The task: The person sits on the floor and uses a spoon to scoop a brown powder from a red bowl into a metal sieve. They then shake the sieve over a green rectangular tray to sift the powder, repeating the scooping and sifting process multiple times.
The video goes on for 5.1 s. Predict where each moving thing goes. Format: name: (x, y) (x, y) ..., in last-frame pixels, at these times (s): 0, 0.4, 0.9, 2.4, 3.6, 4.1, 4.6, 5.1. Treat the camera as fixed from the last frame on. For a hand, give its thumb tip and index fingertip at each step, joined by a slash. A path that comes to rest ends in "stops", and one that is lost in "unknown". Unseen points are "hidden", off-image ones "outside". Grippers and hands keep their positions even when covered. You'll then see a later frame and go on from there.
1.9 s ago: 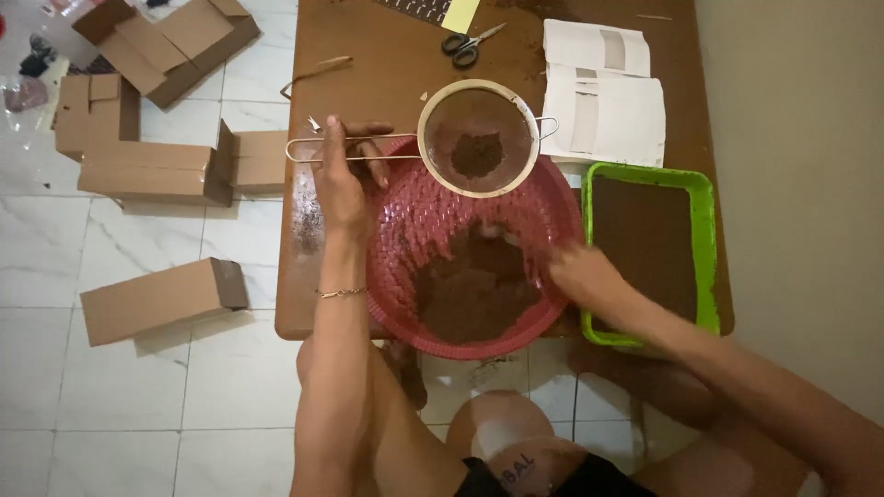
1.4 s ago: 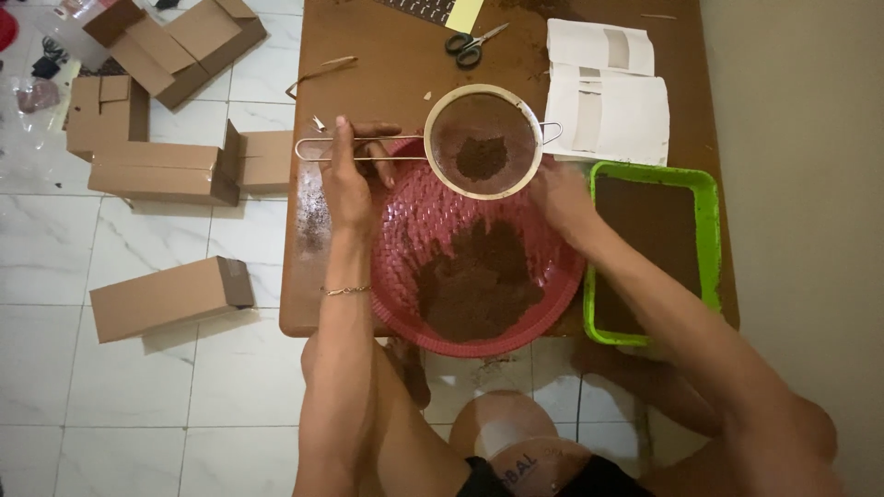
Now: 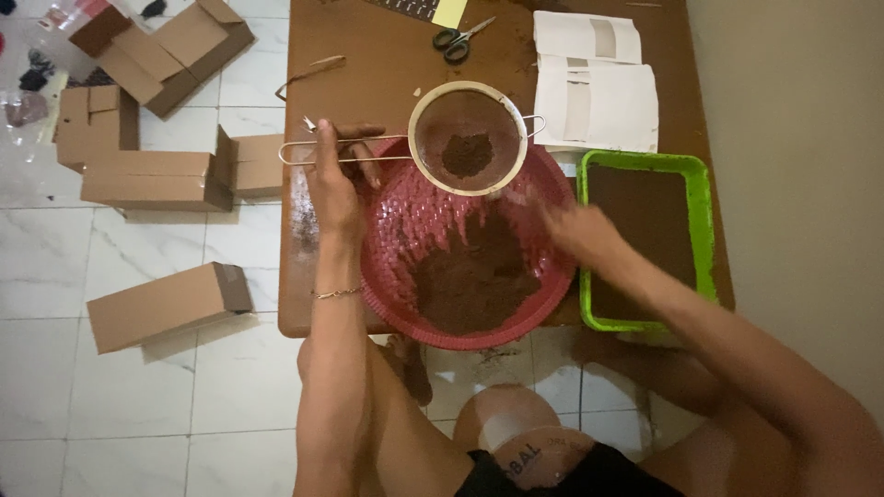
metal sieve with wire handle: (467, 138) (472, 145) (474, 144) (535, 193) (619, 235) (621, 239) (620, 251) (623, 250)
metal spoon: (525, 200) (525, 214) (526, 234) (554, 297) stops
left hand: (315, 124)/(374, 127) (329, 124)/(388, 131) (334, 125)/(390, 132) (420, 153)/(457, 167) (521, 179)/(545, 201) (525, 182)/(546, 208) (518, 192)/(543, 216) (524, 197)/(545, 218)
right hand: (557, 223)/(540, 209) (541, 215)/(535, 211) (563, 256)/(537, 229) (622, 252)/(632, 213) (702, 262)/(703, 213) (699, 268)/(710, 218) (688, 258)/(706, 220) (684, 263)/(704, 220)

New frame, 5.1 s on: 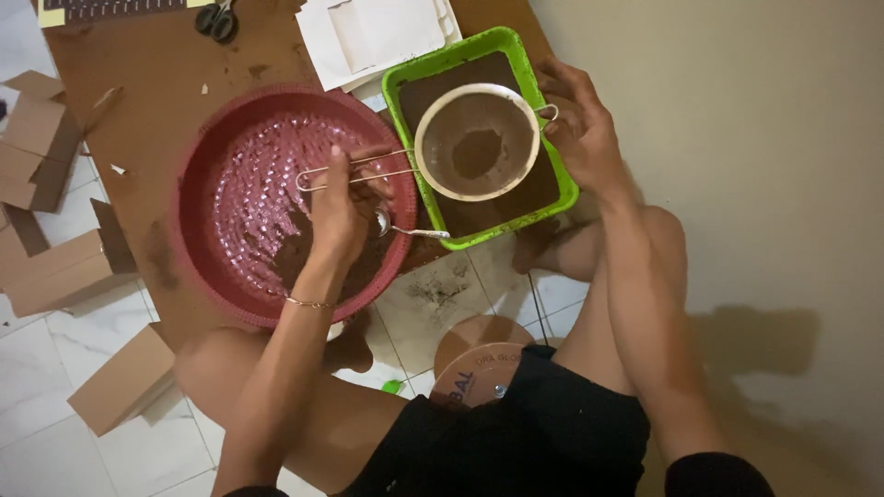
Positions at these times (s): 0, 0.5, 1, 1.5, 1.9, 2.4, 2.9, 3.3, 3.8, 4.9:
metal sieve with wire handle: (477, 142) (476, 141) (482, 147) (479, 142) (486, 151) (490, 147) (490, 150) (494, 152) (498, 149) (512, 144)
left hand: (337, 144)/(386, 148) (343, 148)/(386, 149) (348, 153)/(390, 154) (347, 156)/(392, 155) (354, 157)/(398, 161) (360, 156)/(401, 158) (360, 152)/(405, 158) (364, 152)/(405, 159) (367, 154)/(410, 156) (387, 154)/(425, 152)
right hand: (544, 125)/(547, 64) (546, 122)/(552, 65) (555, 125)/(559, 68) (548, 125)/(560, 72) (545, 131)/(562, 72) (546, 136)/(567, 74) (552, 132)/(566, 76) (558, 134)/(573, 75) (564, 133)/(577, 77) (587, 135)/(598, 78)

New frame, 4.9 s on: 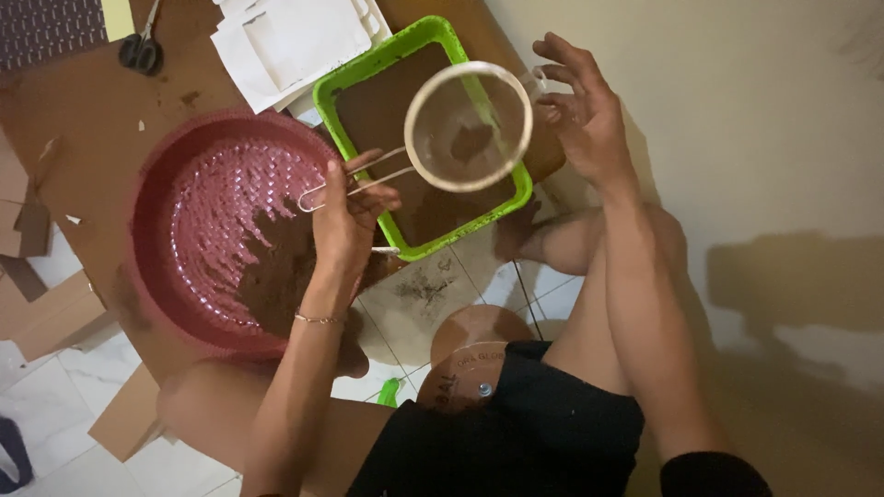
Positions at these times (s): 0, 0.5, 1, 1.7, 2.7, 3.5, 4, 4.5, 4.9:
metal sieve with wire handle: (468, 127) (454, 137) (422, 147) (402, 154) (413, 165) (390, 161) (390, 161) (391, 164) (378, 158)
left hand: (332, 162)/(378, 149) (313, 168)/(362, 161) (280, 191)/(330, 178) (259, 204)/(314, 190) (263, 204)/(323, 190) (242, 212)/(296, 185) (248, 209)/(297, 184) (252, 207)/(299, 184) (230, 209)/(282, 185)
right hand: (542, 110)/(549, 40) (508, 107)/(519, 37) (475, 118)/(479, 36) (451, 125)/(443, 48) (467, 137)/(462, 62) (486, 274)/(498, 212) (456, 299)/(456, 274) (493, 163)/(552, 129) (484, 154)/(485, 117)

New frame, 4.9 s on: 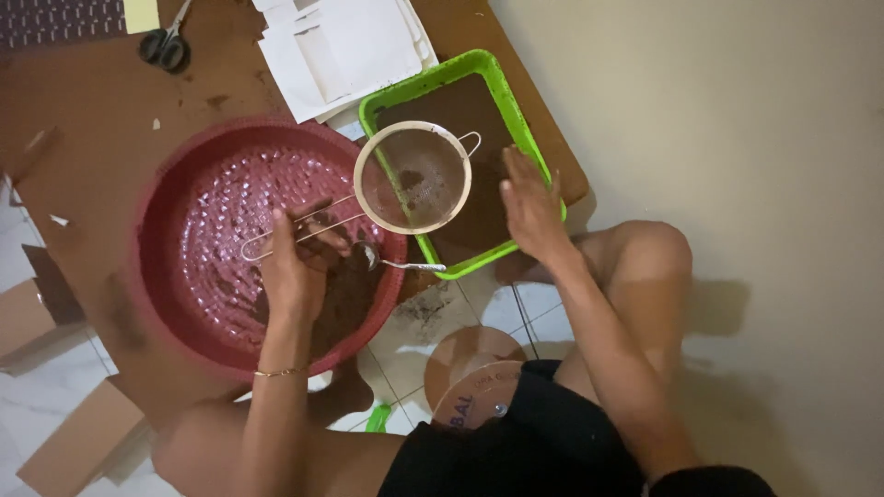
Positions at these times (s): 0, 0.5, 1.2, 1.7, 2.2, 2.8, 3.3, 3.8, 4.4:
metal sieve with wire handle: (413, 177) (406, 173) (418, 155) (435, 159) (456, 148) (466, 135) (463, 116) (462, 119) (412, 143)
left hand: (267, 214)/(316, 195) (264, 212)/(316, 195) (290, 203)/(332, 185) (318, 195)/(357, 194) (331, 172)/(369, 170) (338, 158)/(378, 157) (336, 142)/(374, 140) (332, 135)/(376, 138) (297, 178)/(337, 167)
right hand: (507, 182)/(505, 150) (495, 135)/(514, 104) (520, 145)/(509, 132) (503, 155)/(519, 111) (513, 119)/(526, 71) (528, 105)/(531, 59) (539, 95)/(535, 50) (542, 92)/(528, 52) (491, 139)/(488, 122)

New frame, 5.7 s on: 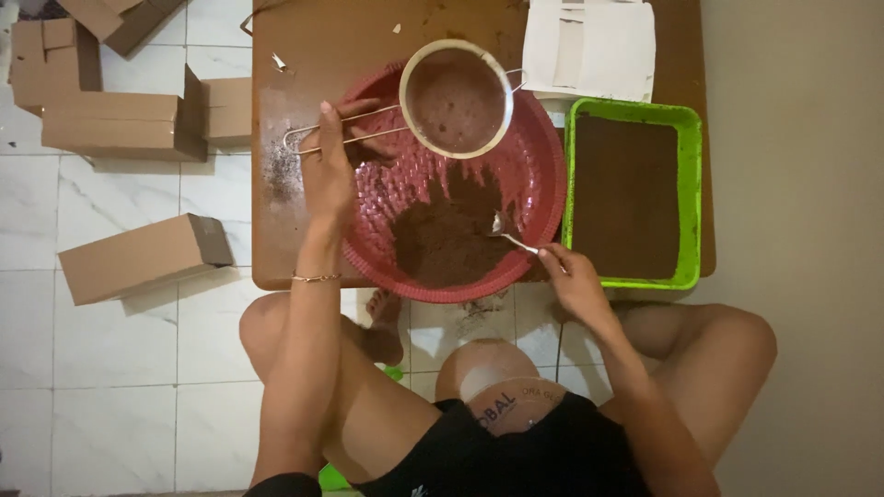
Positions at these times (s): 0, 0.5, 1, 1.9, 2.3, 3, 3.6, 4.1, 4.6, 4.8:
metal sieve with wire handle: (456, 99) (475, 147) (469, 142) (451, 158) (421, 178) (435, 190) (426, 182) (425, 191) (523, 194) (585, 191)
metal spoon: (519, 243) (536, 182) (577, 182) (525, 261) stops
left hand: (319, 106)/(372, 103) (346, 114)/(396, 125) (336, 110)/(387, 124) (327, 171)/(371, 167) (339, 246)/(361, 228) (359, 262)/(381, 238) (345, 251)/(367, 228) (335, 252)/(365, 242) (405, 216)/(440, 210) (463, 190)/(493, 190)
right hand: (542, 257)/(536, 254) (551, 208)/(539, 185) (612, 219)/(592, 209) (457, 287)/(459, 253) (489, 308)/(490, 293) (549, 266)/(541, 252) (519, 259)/(507, 245) (516, 258)/(512, 241) (604, 200)/(600, 171) (648, 196)/(654, 156)

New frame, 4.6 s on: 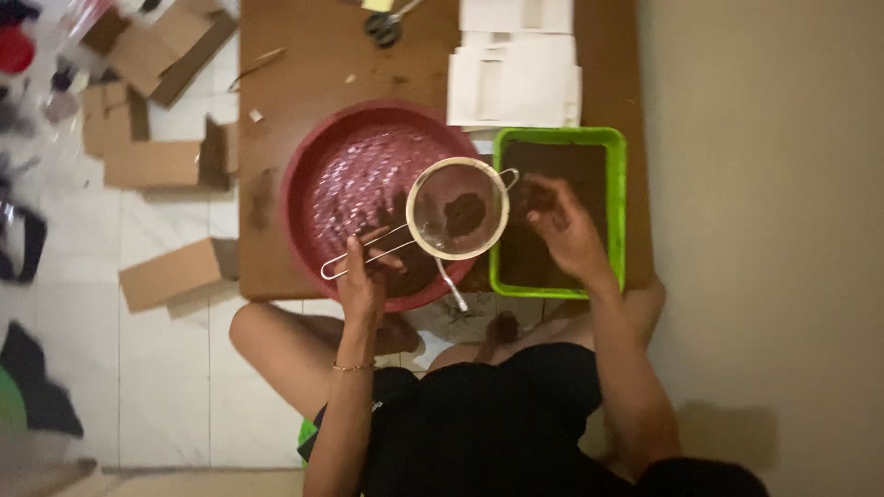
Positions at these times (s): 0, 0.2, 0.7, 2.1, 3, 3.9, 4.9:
metal sieve with wire handle: (457, 208) (508, 203) (581, 180) (577, 160) (586, 156) (588, 153) (596, 148)
left hand: (343, 239)/(383, 229) (384, 215)/(423, 209) (451, 163)/(483, 163) (460, 139)/(492, 150) (474, 129)/(502, 142) (471, 125)/(504, 138) (474, 119)/(508, 132)
right hand: (524, 211)/(529, 181) (570, 203)/(576, 164) (642, 175)/(646, 142) (649, 164)/(644, 130) (654, 153)/(648, 124) (664, 152)/(650, 124) (664, 155)/(656, 125)

